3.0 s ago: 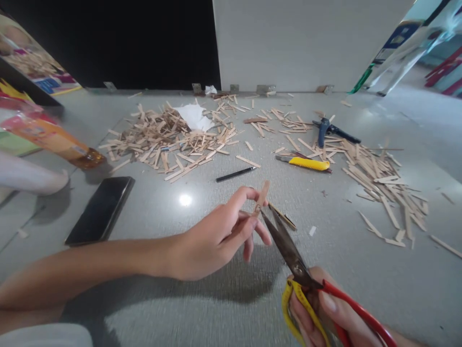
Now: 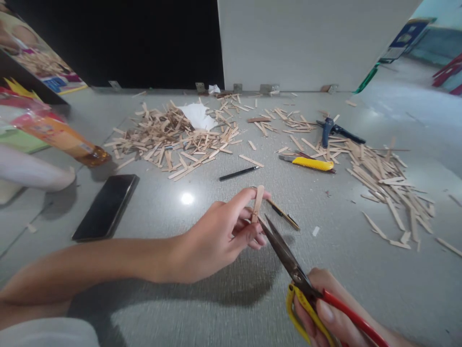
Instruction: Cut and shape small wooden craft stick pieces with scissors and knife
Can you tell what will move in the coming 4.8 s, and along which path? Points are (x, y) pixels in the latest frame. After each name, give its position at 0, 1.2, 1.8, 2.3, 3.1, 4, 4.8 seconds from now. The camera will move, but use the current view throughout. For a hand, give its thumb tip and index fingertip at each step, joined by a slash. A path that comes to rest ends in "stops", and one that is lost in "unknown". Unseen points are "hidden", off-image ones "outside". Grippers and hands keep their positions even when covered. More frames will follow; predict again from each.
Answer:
scissors with red and yellow handles: (306, 286) (318, 266) (306, 248) (312, 256) (308, 269) (312, 256) (307, 273)
small wooden craft stick piece: (258, 203) (260, 204) (267, 209) (265, 191) (273, 205) hidden (262, 198)
left hand: (266, 224)/(271, 206) (258, 221)/(268, 213) (257, 210)/(257, 228) (255, 201)/(263, 212) (254, 209)/(268, 211) (250, 195)/(265, 194) (273, 214)/(272, 208)
right hand: (315, 303)/(305, 323) (316, 252)/(329, 323) (287, 251)/(305, 288) (316, 266)/(302, 292) (309, 262)/(317, 312) (307, 256)/(309, 292) unknown

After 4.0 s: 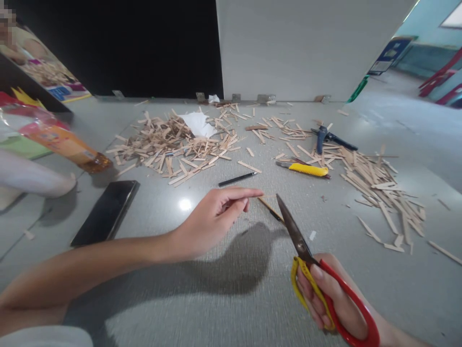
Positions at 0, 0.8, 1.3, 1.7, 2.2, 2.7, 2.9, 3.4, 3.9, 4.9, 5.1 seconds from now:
scissors with red and yellow handles: (308, 259) (304, 276) (302, 286) (300, 286) (299, 286) (304, 285) (306, 281) (307, 273) (299, 276) (295, 279) (295, 281)
left hand: (248, 199)/(263, 199) (270, 218)/(269, 213) (265, 233)/(268, 215) (263, 236)/(265, 221) (264, 238)/(267, 221) (262, 237)/(268, 218) (256, 233)/(267, 216) (262, 220)/(265, 212) (261, 228)/(266, 215) (264, 230)/(265, 217) (263, 231)/(266, 217)

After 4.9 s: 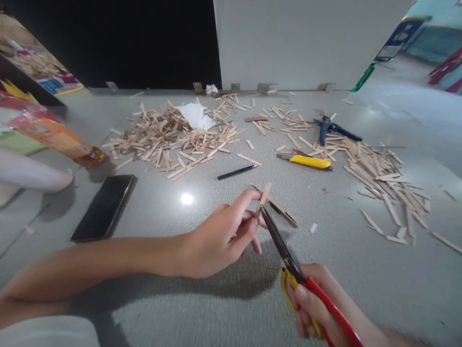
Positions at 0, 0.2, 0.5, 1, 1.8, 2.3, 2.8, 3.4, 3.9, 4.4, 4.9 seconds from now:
scissors with red and yellow handles: (295, 272) (296, 274) (296, 276) (302, 274) (304, 266) (304, 280) (302, 274) (303, 275) (301, 274) (306, 271) (302, 277)
left hand: (264, 224)/(265, 210) (263, 225)/(266, 210) (264, 225)/(265, 211) (257, 224)/(268, 212) (252, 200)/(257, 211) (255, 195)/(243, 224) (252, 205)/(256, 221) (256, 220)/(262, 208) (257, 222)/(262, 212) (254, 218)/(260, 207) (259, 218)/(263, 206)
right hand: (292, 282)/(291, 301) (286, 284)/(298, 313) (277, 282)/(292, 315) (288, 274)/(316, 324) (292, 269)/(313, 314) (317, 296)/(304, 319) (308, 278)/(308, 321) (303, 275)/(304, 314) (302, 275)/(306, 313) (300, 274)/(312, 318) (309, 295)/(300, 309)

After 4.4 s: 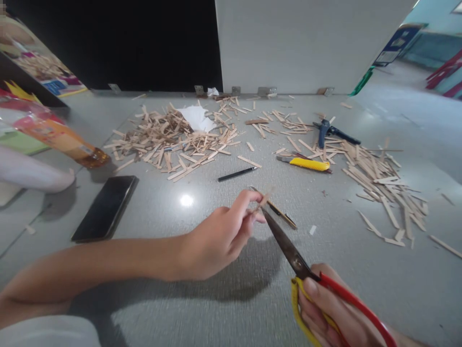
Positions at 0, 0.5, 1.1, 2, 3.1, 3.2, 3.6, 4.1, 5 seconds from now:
right hand: (300, 275)/(311, 320) (308, 296)/(300, 310) (290, 285)/(309, 313) (301, 276)/(322, 329) (299, 274)/(307, 303) (298, 273)/(308, 304) (291, 273)/(307, 309) (298, 273)/(311, 323) (307, 263)/(307, 306)

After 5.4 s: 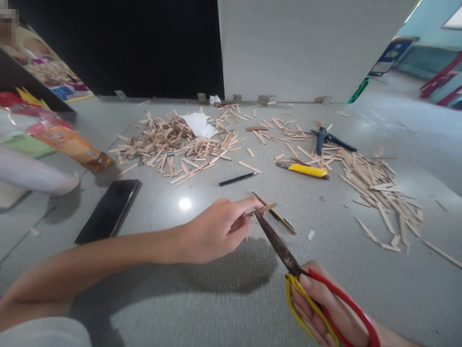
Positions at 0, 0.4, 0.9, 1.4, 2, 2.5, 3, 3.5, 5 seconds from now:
scissors with red and yellow handles: (296, 271) (296, 272) (297, 275) (301, 262) (303, 271) (302, 277) (297, 280) stops
small wooden craft stick piece: (264, 209) (266, 210) (264, 215) (253, 207) (267, 199) (270, 216) (246, 216) (246, 221) (250, 211)
left hand: (247, 226)/(264, 222) (245, 229)/(265, 223) (247, 231)/(270, 223) (256, 219)/(256, 217) (258, 210)/(251, 215) (259, 204)/(251, 214) (258, 206)/(244, 221) (257, 210)/(242, 226) (259, 211)/(258, 231)
right hand: (297, 269)/(305, 306) (293, 272)/(308, 313) (285, 277)/(315, 299) (301, 267)/(301, 294) (302, 282)/(303, 305) (300, 289)/(307, 309) (293, 285)/(295, 298) (292, 288)/(299, 301) (273, 282)/(313, 326)

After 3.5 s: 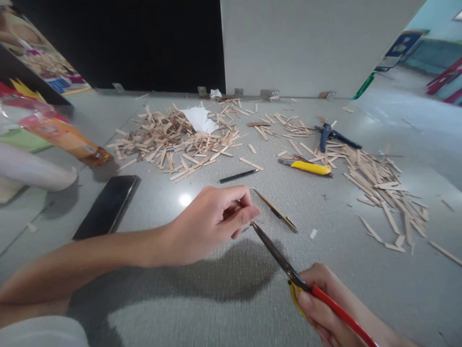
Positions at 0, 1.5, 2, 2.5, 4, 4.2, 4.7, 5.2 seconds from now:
small wooden craft stick piece: (248, 220) (252, 209) (251, 204) (254, 220) (252, 221) (253, 220) (252, 219) (250, 223)
left hand: (259, 208)/(243, 226) (260, 210)/(259, 230) (262, 202)/(259, 223) (259, 205)/(254, 227) (259, 211)/(249, 231) (260, 207)/(252, 226) (268, 206)/(249, 229) (269, 208)/(246, 231)
right hand: (294, 289)/(300, 301) (275, 282)/(315, 326) (295, 284)/(301, 304) (294, 288)/(298, 303) (294, 286)/(320, 338) (302, 280)/(324, 334) (300, 279)/(302, 313) unknown

